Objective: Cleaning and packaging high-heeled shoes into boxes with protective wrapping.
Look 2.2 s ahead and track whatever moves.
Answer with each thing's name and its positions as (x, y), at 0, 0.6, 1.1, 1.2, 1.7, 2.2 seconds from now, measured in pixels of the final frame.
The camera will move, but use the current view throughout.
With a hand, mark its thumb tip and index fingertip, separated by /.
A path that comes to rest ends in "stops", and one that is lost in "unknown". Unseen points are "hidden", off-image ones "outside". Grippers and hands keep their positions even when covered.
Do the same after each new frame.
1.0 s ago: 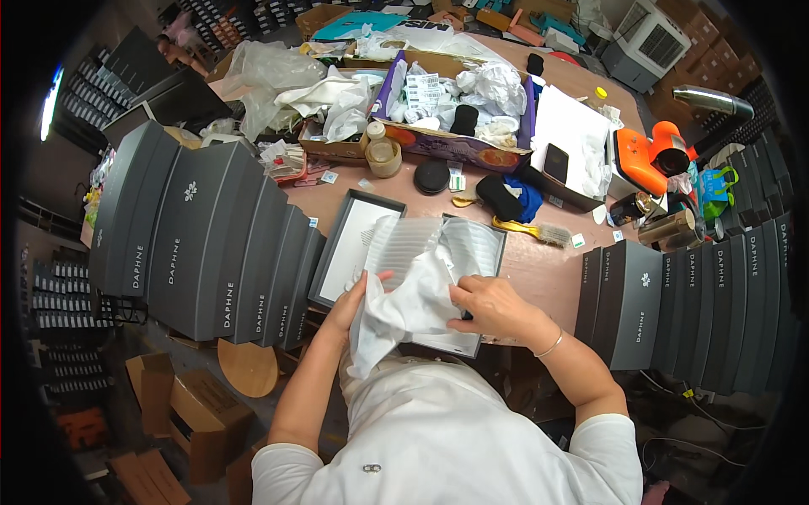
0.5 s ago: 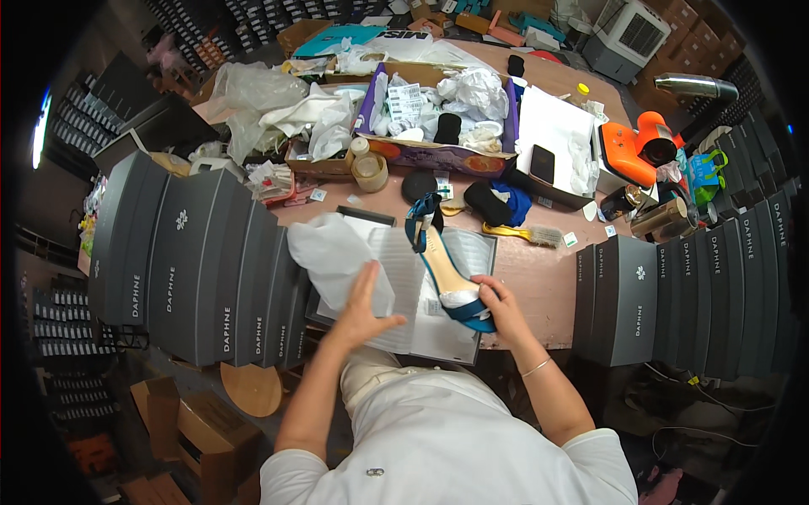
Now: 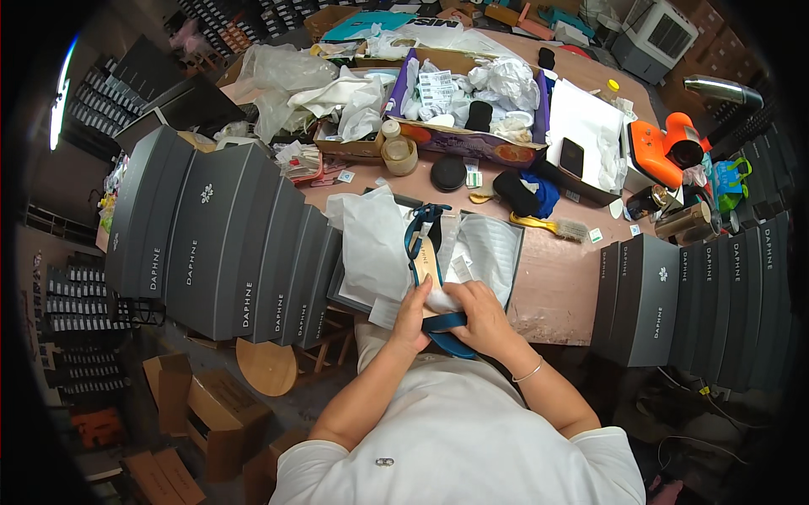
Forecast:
teal high-heeled sandal: (431, 280) (431, 288) (387, 263) (382, 262) (398, 236) (398, 236)
white ribbed foam sheet: (458, 256) (458, 256) (446, 274) (449, 271) (447, 271) (466, 277)
left hand: (424, 277)/(440, 274) (401, 273)/(420, 262) (374, 254)/(375, 242) (374, 252)/(358, 240) (529, 352)/(529, 346) (467, 285)/(452, 264)
right hand: (451, 320)/(449, 291) (472, 288)/(442, 301) (497, 277)/(500, 272) (494, 282)/(497, 278) (487, 273)/(479, 258) (490, 267)/(500, 228)

